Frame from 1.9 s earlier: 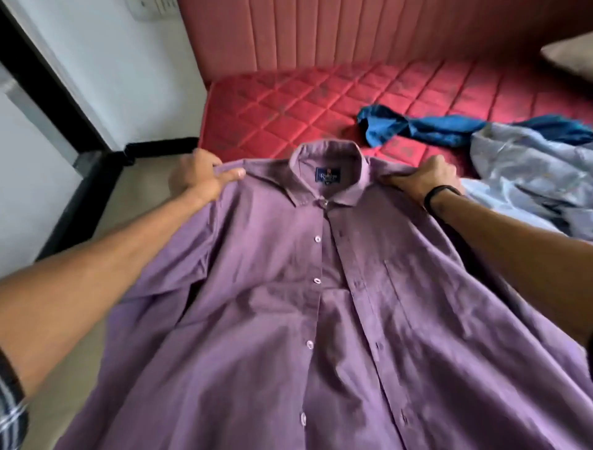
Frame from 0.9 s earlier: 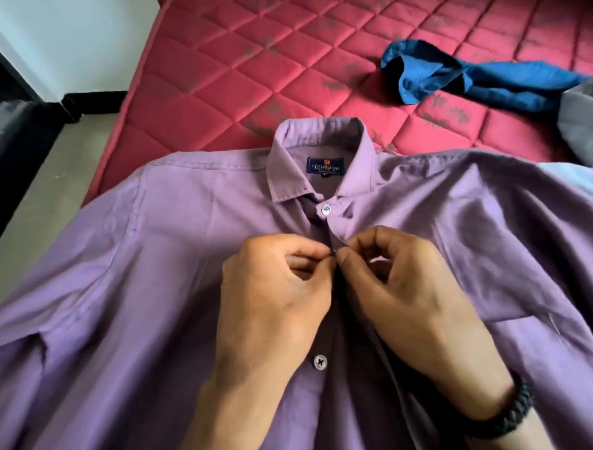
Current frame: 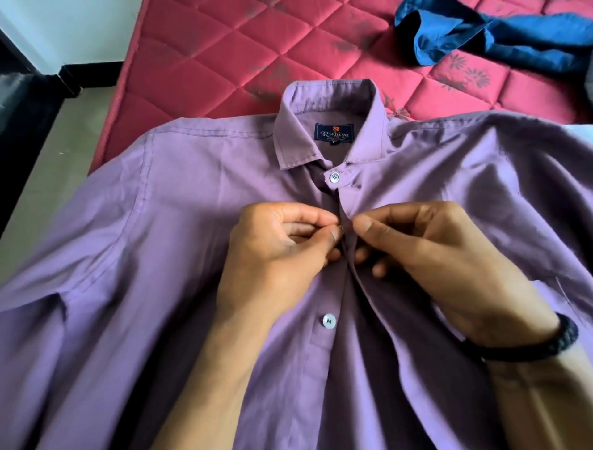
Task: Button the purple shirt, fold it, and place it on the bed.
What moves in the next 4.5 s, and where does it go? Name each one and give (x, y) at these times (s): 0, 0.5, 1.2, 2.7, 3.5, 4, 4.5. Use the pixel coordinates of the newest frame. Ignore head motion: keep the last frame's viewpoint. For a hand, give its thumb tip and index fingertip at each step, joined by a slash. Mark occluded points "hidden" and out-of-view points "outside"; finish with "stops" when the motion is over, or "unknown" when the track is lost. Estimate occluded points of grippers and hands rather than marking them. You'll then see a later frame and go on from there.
purple button-up shirt: (338, 371) (338, 400) (349, 416) outside outside outside outside
left hand: (330, 232)/(335, 227) (349, 221)/(339, 224) (319, 236)/(316, 224) (345, 350)/(345, 340) (352, 339)/(344, 341) (335, 342)/(337, 313) outside
right hand: (358, 227)/(350, 238) (327, 244)/(338, 243) (346, 253)/(362, 270) (360, 348)/(362, 355) (343, 359)/(355, 358) (361, 343)/(356, 364) outside/(400, 447)

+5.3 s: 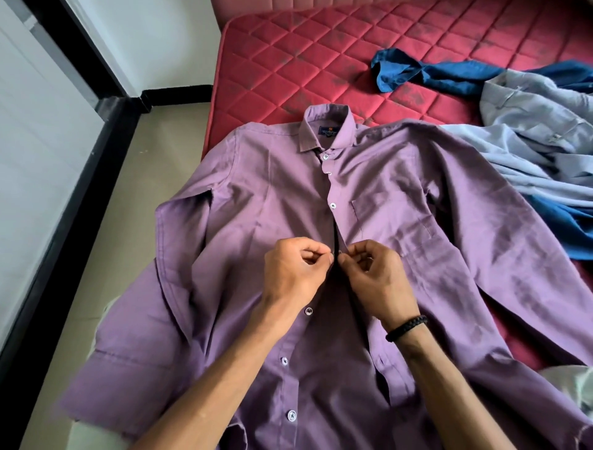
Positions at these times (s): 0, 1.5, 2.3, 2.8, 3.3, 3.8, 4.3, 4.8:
purple button-up shirt: (334, 260) (322, 249) (329, 267) (330, 281) (326, 276) stops
left hand: (329, 254)/(328, 252) (320, 254)/(318, 245) (313, 307)/(318, 303) (319, 313)/(319, 312) (324, 321)/(325, 315) (324, 321)/(325, 315) (321, 322)/(326, 319) (324, 312)/(325, 322)
right hand: (341, 256)/(345, 258) (322, 263)/(328, 265) (342, 316)/(355, 296) (354, 318)/(352, 317) (340, 326)/(336, 327) (337, 329)/(338, 325) (333, 326)/(334, 322) (326, 327)/(329, 328)

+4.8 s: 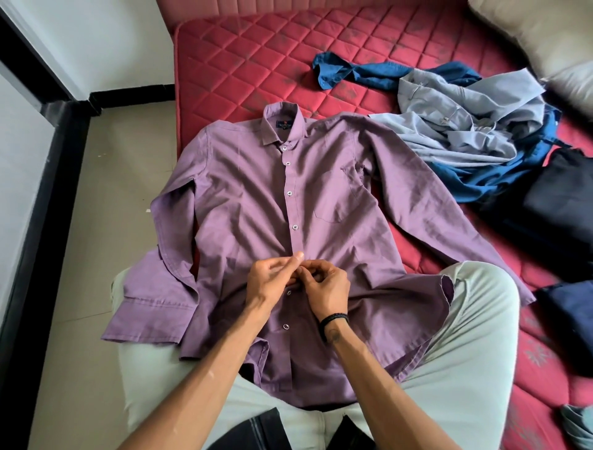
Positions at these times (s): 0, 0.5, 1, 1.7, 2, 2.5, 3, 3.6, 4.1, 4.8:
purple button-up shirt: (295, 230) (296, 230) (300, 226) (300, 237) (303, 237) (303, 238) (303, 237) (301, 235) (304, 233) (302, 242)
left hand: (298, 257)/(300, 264) (292, 261)/(286, 252) (295, 231)/(289, 221) (303, 278)/(303, 275) (306, 281)/(304, 280) (307, 277)/(307, 278) (304, 267)/(306, 274) (306, 266)/(303, 262) (306, 266)/(312, 249) (308, 307)/(310, 303)
right hand: (300, 268)/(302, 267) (299, 267)/(302, 270) (307, 277)/(321, 255) (327, 277)/(328, 276) (324, 269)/(328, 272) (315, 275)/(315, 275) (311, 280)/(310, 275) (307, 278)/(309, 276) (312, 270)/(310, 275) (322, 310)/(327, 315)

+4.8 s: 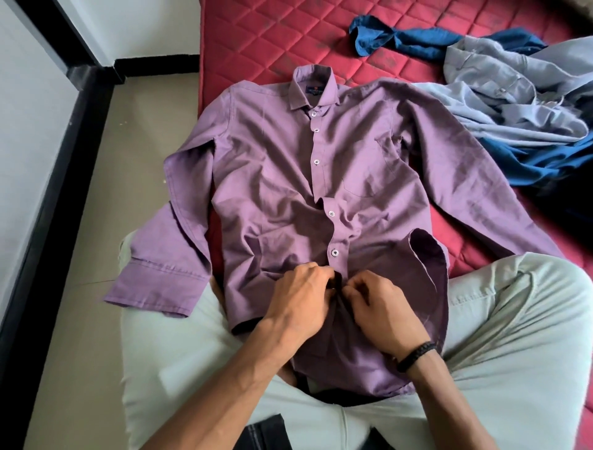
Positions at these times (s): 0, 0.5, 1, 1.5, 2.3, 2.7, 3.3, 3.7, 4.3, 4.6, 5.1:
purple button-up shirt: (329, 213) (330, 215) (331, 215) (331, 216) (330, 214) (328, 215) (330, 218) (321, 196) (318, 186) (317, 145) outside
left hand: (332, 284)/(334, 281) (329, 288)/(331, 284) (336, 290)/(336, 284) (336, 288)/(338, 282) (338, 281)/(338, 283) (335, 279)/(330, 278) (336, 297)/(337, 251) (285, 142)/(283, 134) (259, 86)/(258, 83) (246, 11)/(237, 17) unknown
right hand: (347, 289)/(353, 296) (346, 305)/(356, 308) (341, 294)/(346, 293) (345, 290)/(345, 288) (344, 288)/(345, 287) (335, 291)/(342, 294) (345, 299)/(343, 311) (360, 146)/(362, 151) (370, 84)/(368, 87) (388, 9)/(393, 14) unknown

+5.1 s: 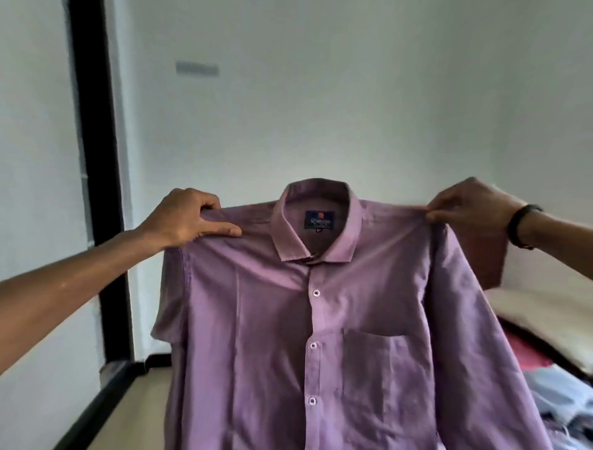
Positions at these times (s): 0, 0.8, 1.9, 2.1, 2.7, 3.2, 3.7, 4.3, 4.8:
purple button-up shirt: (320, 357) (354, 186) (332, 329) (325, 271) outside outside outside outside outside
left hand: (241, 229)/(211, 225) outside (229, 205)/(231, 206) (223, 166)/(225, 172) outside outside outside (286, 444)/(291, 423) (276, 414)/(260, 396)
right hand: (429, 219)/(433, 218) outside (413, 197)/(415, 190) (414, 168)/(415, 162) outside outside outside (352, 425)/(354, 403) (360, 407)/(367, 387)

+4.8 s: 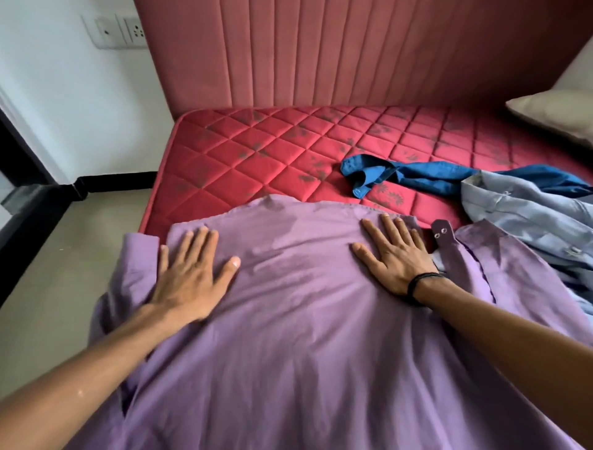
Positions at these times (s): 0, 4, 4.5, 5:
purple button-up shirt: (310, 334) hidden (258, 437) outside

